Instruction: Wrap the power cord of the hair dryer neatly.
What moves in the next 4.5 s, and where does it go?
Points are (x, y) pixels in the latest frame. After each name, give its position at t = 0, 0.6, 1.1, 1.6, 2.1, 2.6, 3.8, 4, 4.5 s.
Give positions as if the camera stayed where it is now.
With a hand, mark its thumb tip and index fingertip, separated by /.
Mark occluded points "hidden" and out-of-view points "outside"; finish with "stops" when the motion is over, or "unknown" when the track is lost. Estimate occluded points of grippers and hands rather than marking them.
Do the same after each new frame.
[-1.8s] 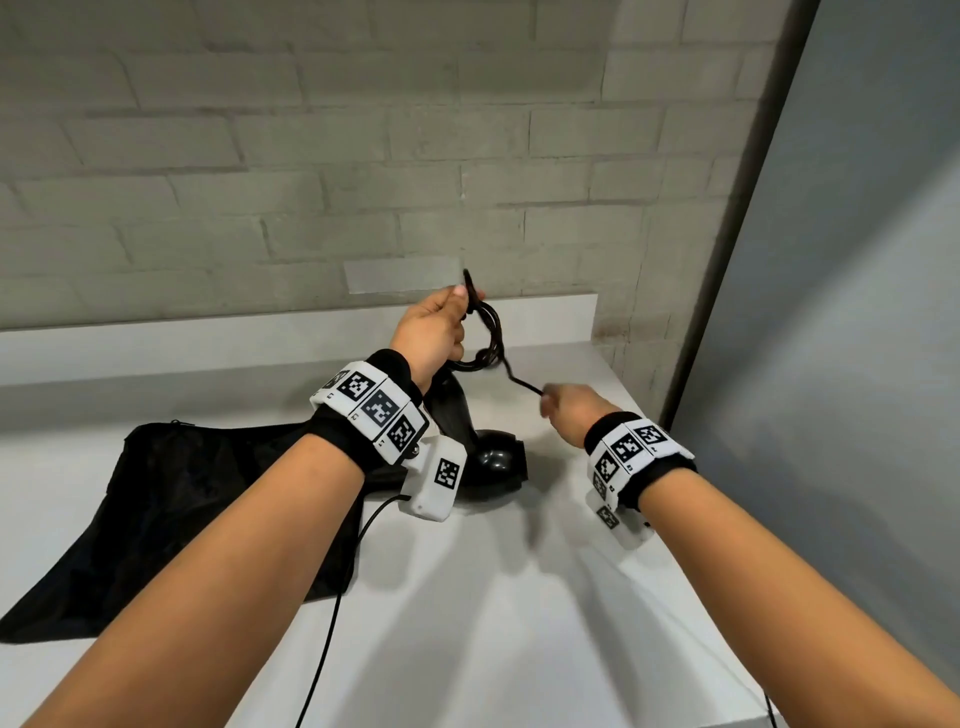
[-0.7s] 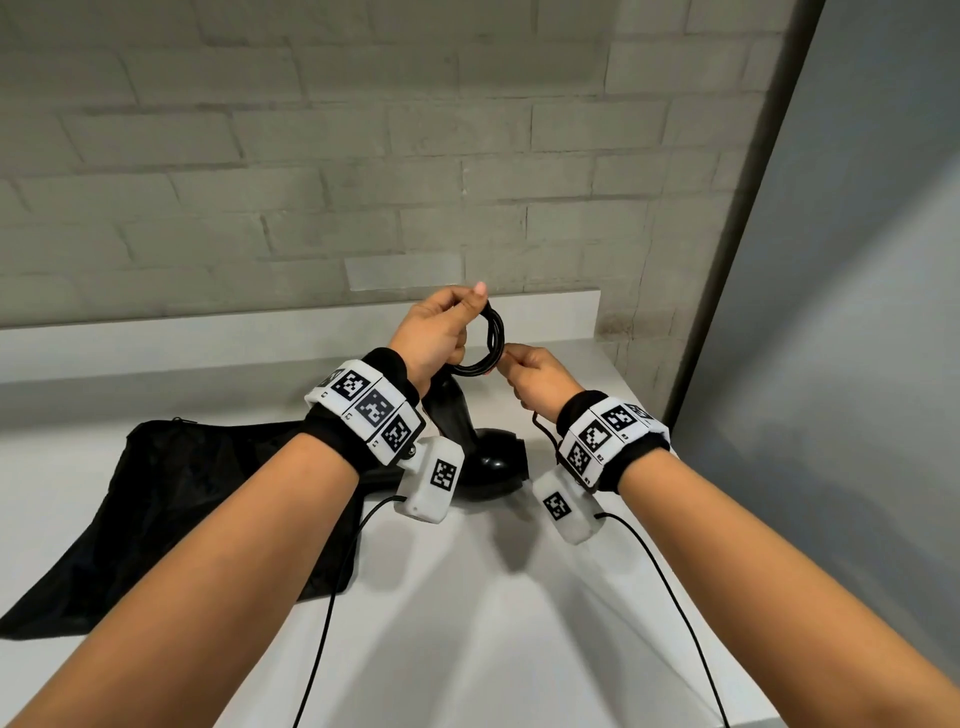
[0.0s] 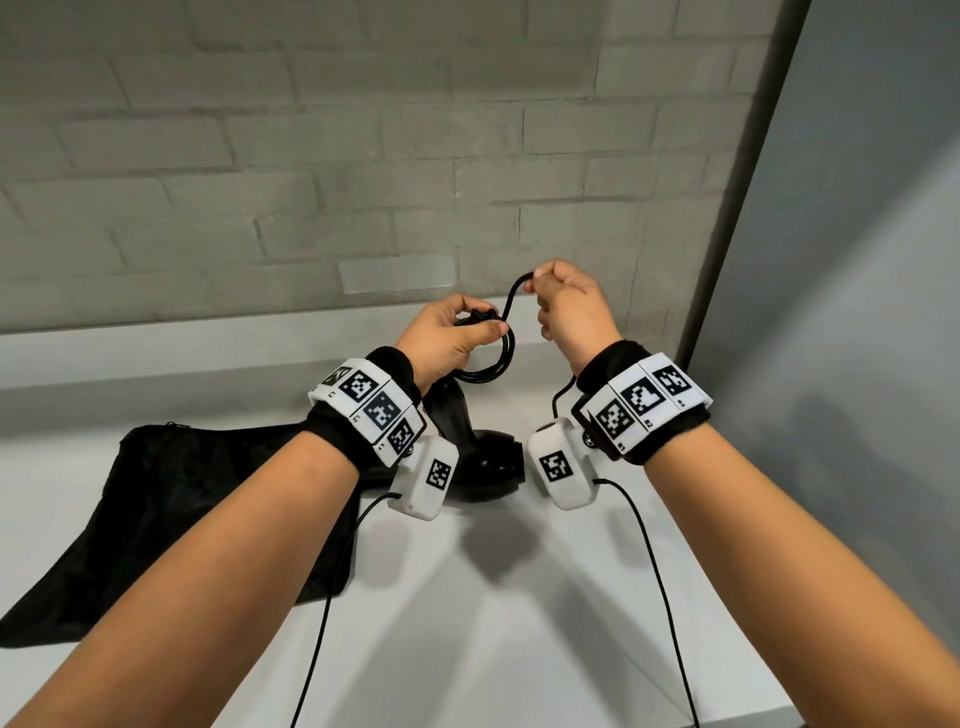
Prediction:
left hand: (500, 326)/(496, 313) (475, 297)/(485, 306) (466, 292)/(473, 302) (466, 291)/(477, 298) (464, 289)/(480, 295) (465, 292)/(478, 299) (464, 294)/(482, 302) (465, 296)/(485, 302) (469, 287)/(483, 309)
right hand: (537, 274)/(533, 286) (517, 325)/(515, 334) (541, 396)/(535, 350) (550, 471)/(542, 441) (560, 378)/(562, 369) (492, 331)/(498, 331) (594, 423)/(591, 428) (577, 438)/(574, 439) (490, 371)/(475, 365)

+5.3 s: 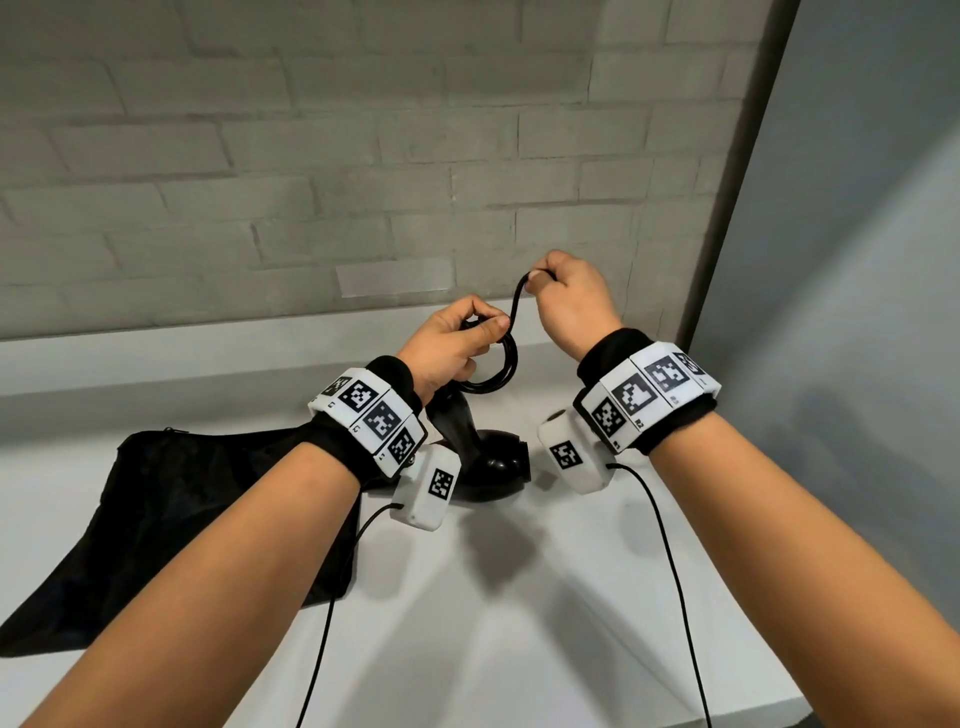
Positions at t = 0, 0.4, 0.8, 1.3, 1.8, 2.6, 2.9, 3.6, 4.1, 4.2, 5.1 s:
left hand: (502, 320)/(495, 326) (494, 307)/(502, 320) (490, 298)/(487, 312) (485, 302)/(484, 310) (478, 303)/(479, 306) (463, 304)/(473, 308) (472, 307)/(483, 307) (476, 294)/(483, 318) (477, 297)/(466, 320) (478, 303)/(469, 322) (488, 314)/(487, 320)
right hand: (537, 268)/(523, 279) (523, 282)/(523, 297) (503, 367)/(507, 376) (592, 404)/(557, 395) (524, 499)/(511, 505) (499, 335)/(508, 335) (484, 348)/(492, 350) (467, 335)/(464, 326) (585, 414)/(584, 417) (574, 420)/(575, 419) (506, 340)/(502, 362)

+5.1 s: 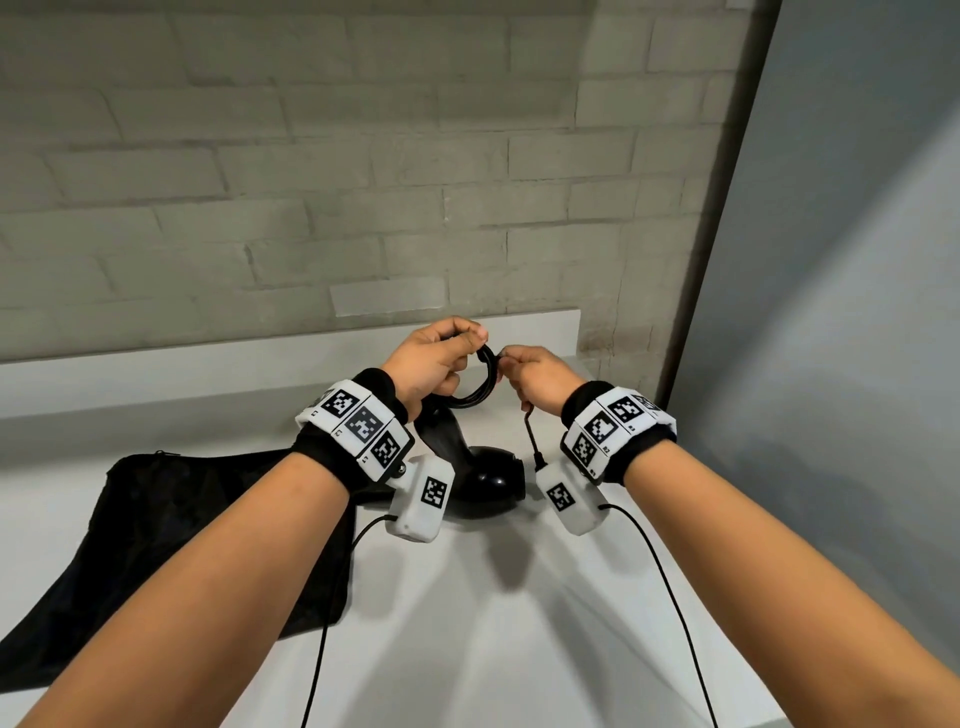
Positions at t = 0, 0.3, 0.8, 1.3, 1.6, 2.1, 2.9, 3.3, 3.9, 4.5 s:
left hand: (481, 334)/(480, 340) (487, 347)/(500, 355) (464, 317)/(473, 322) (461, 315)/(468, 318) (457, 308)/(470, 317) (457, 309)/(473, 324) (453, 316)/(469, 335) (450, 315)/(471, 316) (475, 330)/(474, 321) (480, 343)/(477, 326)
right hand: (499, 359)/(496, 381) (498, 319)/(488, 337) (511, 363)/(504, 371) (558, 436)/(545, 444) (559, 387)/(546, 383) (494, 339)/(487, 330) (464, 368)/(481, 339) (454, 369)/(449, 356) (503, 407)/(502, 385) (506, 345)/(496, 361)

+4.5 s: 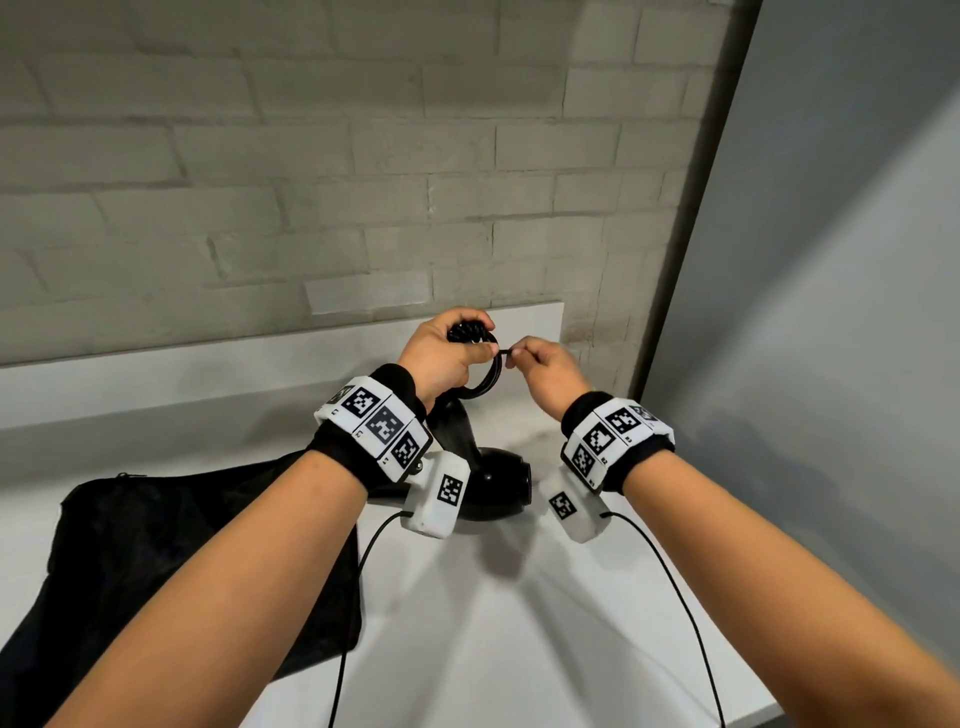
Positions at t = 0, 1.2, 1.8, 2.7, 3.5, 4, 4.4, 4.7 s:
left hand: (493, 347)/(492, 330) (472, 305)/(479, 309) (466, 304)/(481, 309) (468, 308)/(483, 314) (489, 315)/(486, 323) (494, 320)/(491, 321) (503, 331)/(504, 326) (485, 318)/(490, 320)
right hand: (515, 347)/(508, 365) (544, 405)/(538, 406) (515, 322)/(525, 317) (480, 356)/(465, 307) (521, 385)/(526, 419) (511, 344)/(502, 359) (505, 301)/(498, 311) (503, 314)/(494, 331)

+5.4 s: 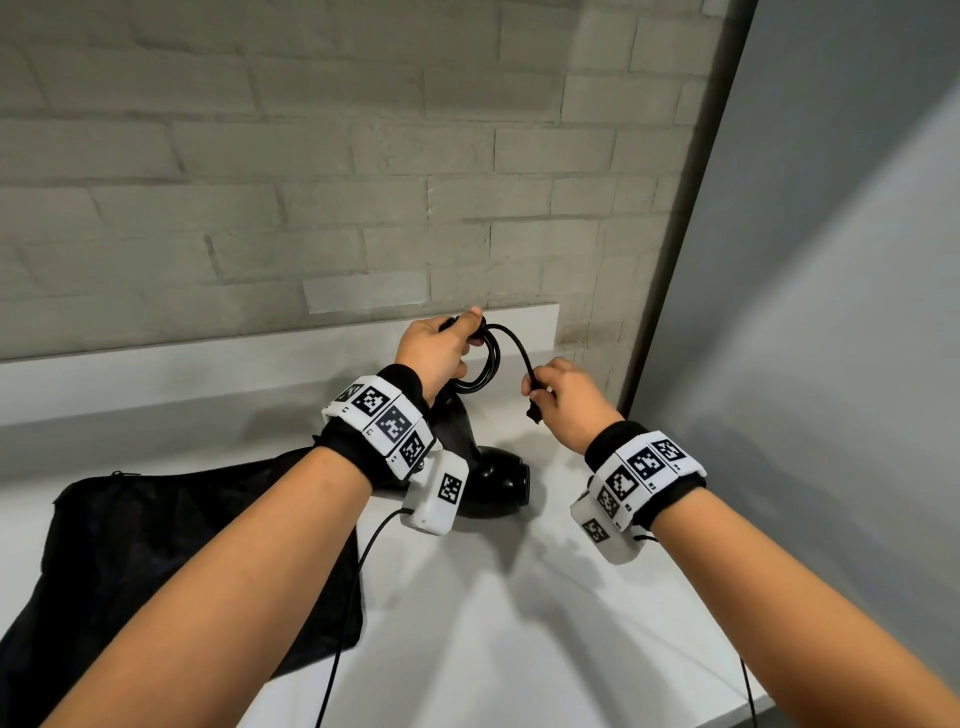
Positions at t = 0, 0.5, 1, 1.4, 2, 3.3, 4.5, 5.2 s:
left hand: (477, 306)/(481, 331) (487, 294)/(484, 326) (501, 326)/(501, 331) (476, 303)/(482, 302) (477, 305)/(482, 324) (479, 317)/(491, 320) (505, 328)/(504, 322) (490, 309)/(483, 310)
right hand: (542, 387)/(525, 395) (539, 309)/(534, 333) (546, 246)/(533, 267) (549, 315)/(542, 341) (552, 357)/(543, 354) (476, 350)/(479, 277) (515, 295)/(513, 304) (521, 350)/(505, 352)

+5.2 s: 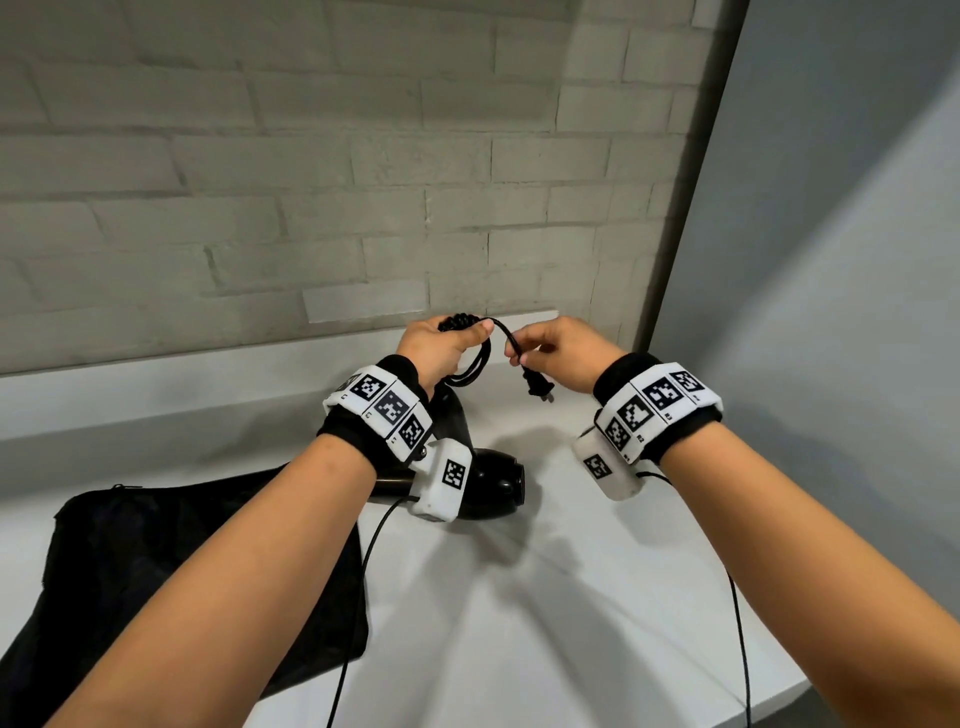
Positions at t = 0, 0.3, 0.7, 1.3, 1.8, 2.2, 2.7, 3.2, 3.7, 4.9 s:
left hand: (491, 316)/(484, 317) (481, 312)/(472, 328) (480, 309)/(475, 320) (484, 305)/(478, 333) (481, 335)/(476, 340) (490, 325)/(484, 338) (495, 338)/(479, 341) (482, 323)/(472, 332) (472, 317)/(466, 334) (470, 320)/(469, 326)
right hand: (522, 356)/(506, 359) (507, 350)/(501, 344) (482, 329)/(483, 323) (467, 347)/(473, 337) (473, 386)/(451, 338) (492, 360)/(479, 358) (500, 316)/(490, 311) (521, 323)/(500, 320) (495, 345)/(503, 336) (473, 332)/(475, 317)

